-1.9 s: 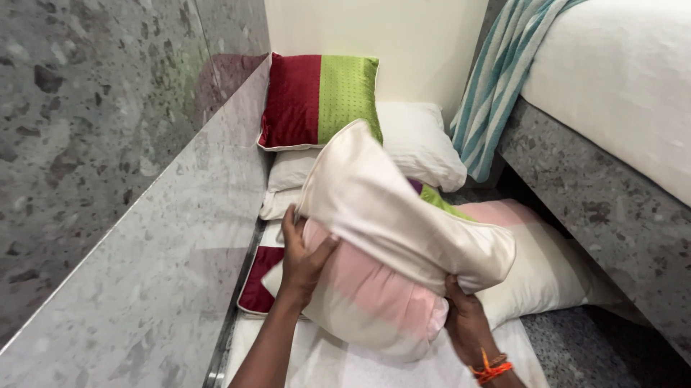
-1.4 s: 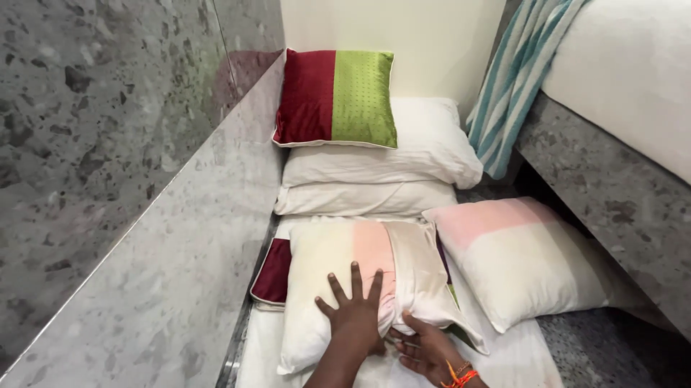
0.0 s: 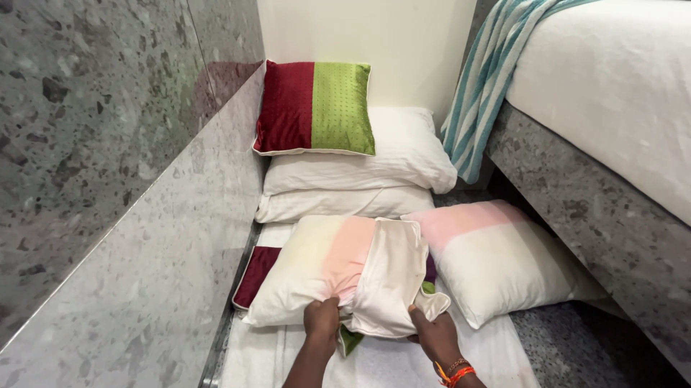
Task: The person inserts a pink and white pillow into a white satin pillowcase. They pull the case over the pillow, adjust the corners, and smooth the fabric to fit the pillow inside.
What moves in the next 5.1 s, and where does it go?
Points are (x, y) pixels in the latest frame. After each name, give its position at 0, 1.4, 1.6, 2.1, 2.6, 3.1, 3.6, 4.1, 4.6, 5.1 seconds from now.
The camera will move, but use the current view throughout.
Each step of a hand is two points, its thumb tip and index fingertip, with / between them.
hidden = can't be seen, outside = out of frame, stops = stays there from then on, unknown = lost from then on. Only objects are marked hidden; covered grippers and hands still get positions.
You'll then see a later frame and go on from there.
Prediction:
pink and white pillow: (324, 264) (318, 255) (319, 256) (319, 257) (366, 218) (360, 241) stops
white satin pillowcase with purple and green front: (391, 278) (386, 290) (385, 291) (384, 296) (369, 327) (373, 311) (369, 317) (372, 309) stops
left hand: (337, 296)/(338, 306) (342, 291)/(331, 295) (330, 287)/(312, 296) (331, 295)/(327, 292) (316, 265)/(320, 244) (349, 307)/(313, 266) (343, 304)/(303, 284) (344, 299)/(320, 279) (338, 299)/(314, 295) (344, 302)/(312, 272)
right hand: (412, 307)/(415, 304) (392, 356)/(386, 347) (383, 351)/(388, 357) (402, 346)/(388, 333) (454, 273)/(440, 280) (430, 290)/(439, 288) (431, 317)/(428, 288) (425, 313)/(421, 281) (422, 309)/(430, 299) (418, 308)/(420, 280)

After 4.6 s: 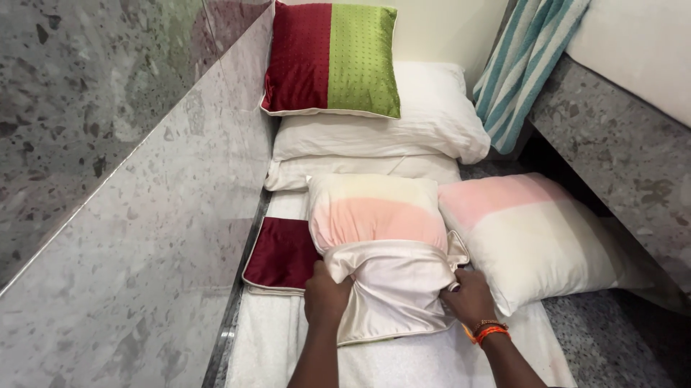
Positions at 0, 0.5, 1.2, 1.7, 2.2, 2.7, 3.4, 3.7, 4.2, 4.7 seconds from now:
pink and white pillow: (376, 211) (379, 213) (381, 220) stops
white satin pillowcase with purple and green front: (391, 289) (392, 290) (388, 299) (396, 300) (395, 297) (398, 297) (397, 294) (397, 294) (397, 298) (423, 310)
left hand: (352, 277)/(326, 271) (358, 280)/(324, 246) (333, 258)/(343, 264) (363, 279)/(343, 263) (355, 269)/(343, 265) (360, 280)/(338, 266) (353, 270)/(342, 279) (347, 273)/(342, 282) (353, 274)/(356, 281) (366, 264)/(368, 264)
right hand: (445, 290)/(453, 279) (441, 290)/(444, 259) (448, 292)/(451, 275) (451, 293)/(447, 276) (429, 296)/(439, 276) (433, 283)/(446, 286) (436, 279)/(447, 281) (436, 279)/(447, 281) (433, 284)/(450, 289) (456, 277)/(469, 280)

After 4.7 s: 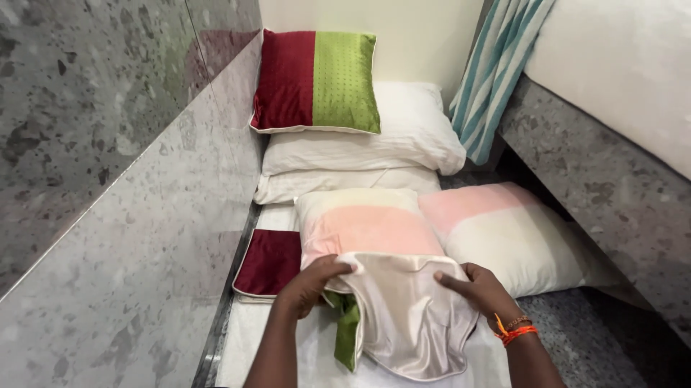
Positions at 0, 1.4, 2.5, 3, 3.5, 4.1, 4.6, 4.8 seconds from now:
pink and white pillow: (367, 226) (453, 176) (490, 170) stops
white satin pillowcase with purple and green front: (405, 310) (338, 305) (344, 304) (348, 315) (379, 303) (360, 309) (322, 276) (361, 282)
left hand: (350, 267)/(354, 268) (287, 260)/(285, 256) (309, 243)/(313, 236) (322, 266)/(305, 285) (319, 296)/(302, 286) (367, 262)/(372, 249) (395, 257)/(361, 226) (371, 231)/(333, 201)
right hand: (436, 279)/(449, 283) (520, 183)/(525, 188) (400, 312)/(403, 312) (404, 317)/(407, 304) (453, 254)/(446, 249) (386, 277)/(386, 264) (390, 214)/(371, 226) (385, 185)/(361, 193)

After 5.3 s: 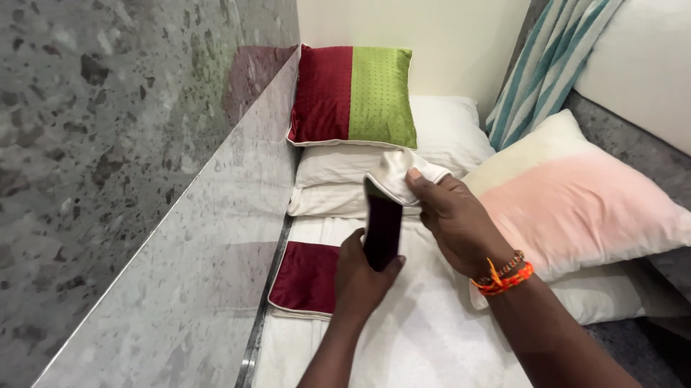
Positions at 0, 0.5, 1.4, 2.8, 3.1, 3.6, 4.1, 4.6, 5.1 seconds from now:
white satin pillowcase with purple and green front: (389, 216) (423, 269) (382, 273) (386, 313) stops
left hand: (403, 259)/(362, 229) (323, 251)/(321, 236) (311, 301)/(311, 294) (341, 338)/(357, 327) (356, 359)/(376, 341) (376, 362)/(383, 344) (347, 323)/(332, 315) (323, 315)/(321, 324) (315, 327)/(314, 331)
right hand: (416, 173)/(397, 180) (489, 199)/(478, 204) (469, 299)/(466, 310) (450, 343)/(442, 319) (448, 345)/(449, 331) (432, 334)/(434, 330) (415, 350)/(404, 335) (389, 364)/(369, 340) (382, 362)/(365, 328)

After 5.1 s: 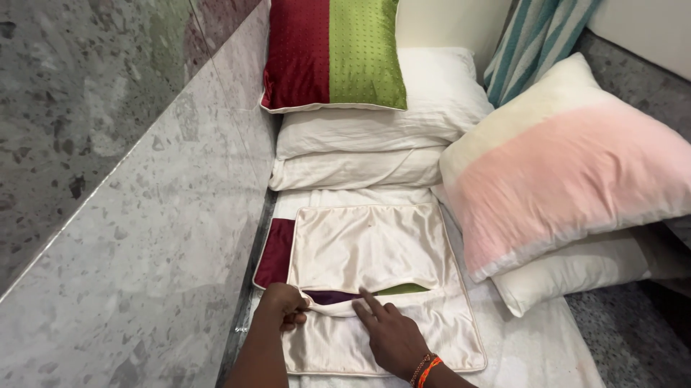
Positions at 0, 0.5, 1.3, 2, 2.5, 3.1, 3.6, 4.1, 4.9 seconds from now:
left hand: (307, 302)/(307, 306) (292, 294)/(291, 301) (300, 289)/(295, 297) (300, 297)/(301, 301) (302, 301)/(296, 302) (296, 285)/(290, 293) (299, 284)/(290, 296) (294, 288)/(292, 292) (300, 293)/(292, 292)
right hand: (378, 335)/(358, 302) (370, 338)/(354, 315) (306, 309)/(303, 299) (302, 296)/(304, 294) (297, 289)/(299, 295) (297, 290)/(305, 296) (304, 284)/(307, 293) (308, 284)/(313, 293) (310, 287)/(318, 296)

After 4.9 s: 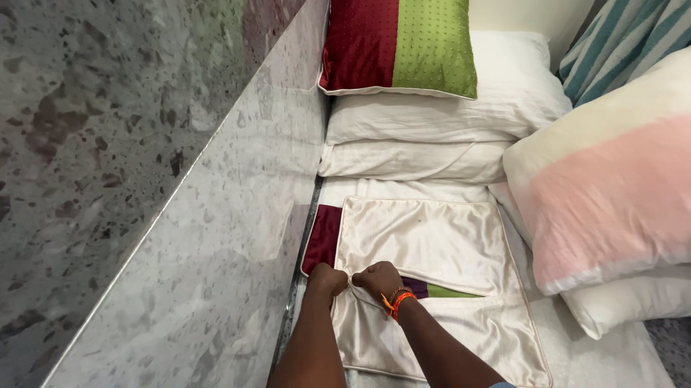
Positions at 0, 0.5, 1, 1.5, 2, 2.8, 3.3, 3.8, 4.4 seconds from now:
left hand: (343, 283)/(335, 281) (342, 286)/(336, 287) (347, 277)/(340, 283) (342, 276)/(343, 283) (345, 278)/(346, 284) (349, 280)/(350, 284) (350, 280)/(347, 286) (352, 278)/(347, 284) (361, 276)/(344, 274)
right hand: (357, 279)/(364, 289) (361, 280)/(372, 291) (352, 278)/(356, 285) (349, 291)/(352, 286) (356, 288)/(357, 288) (362, 285)/(360, 289) (365, 290)/(364, 294) (362, 292)/(367, 277) (366, 273)/(367, 280)

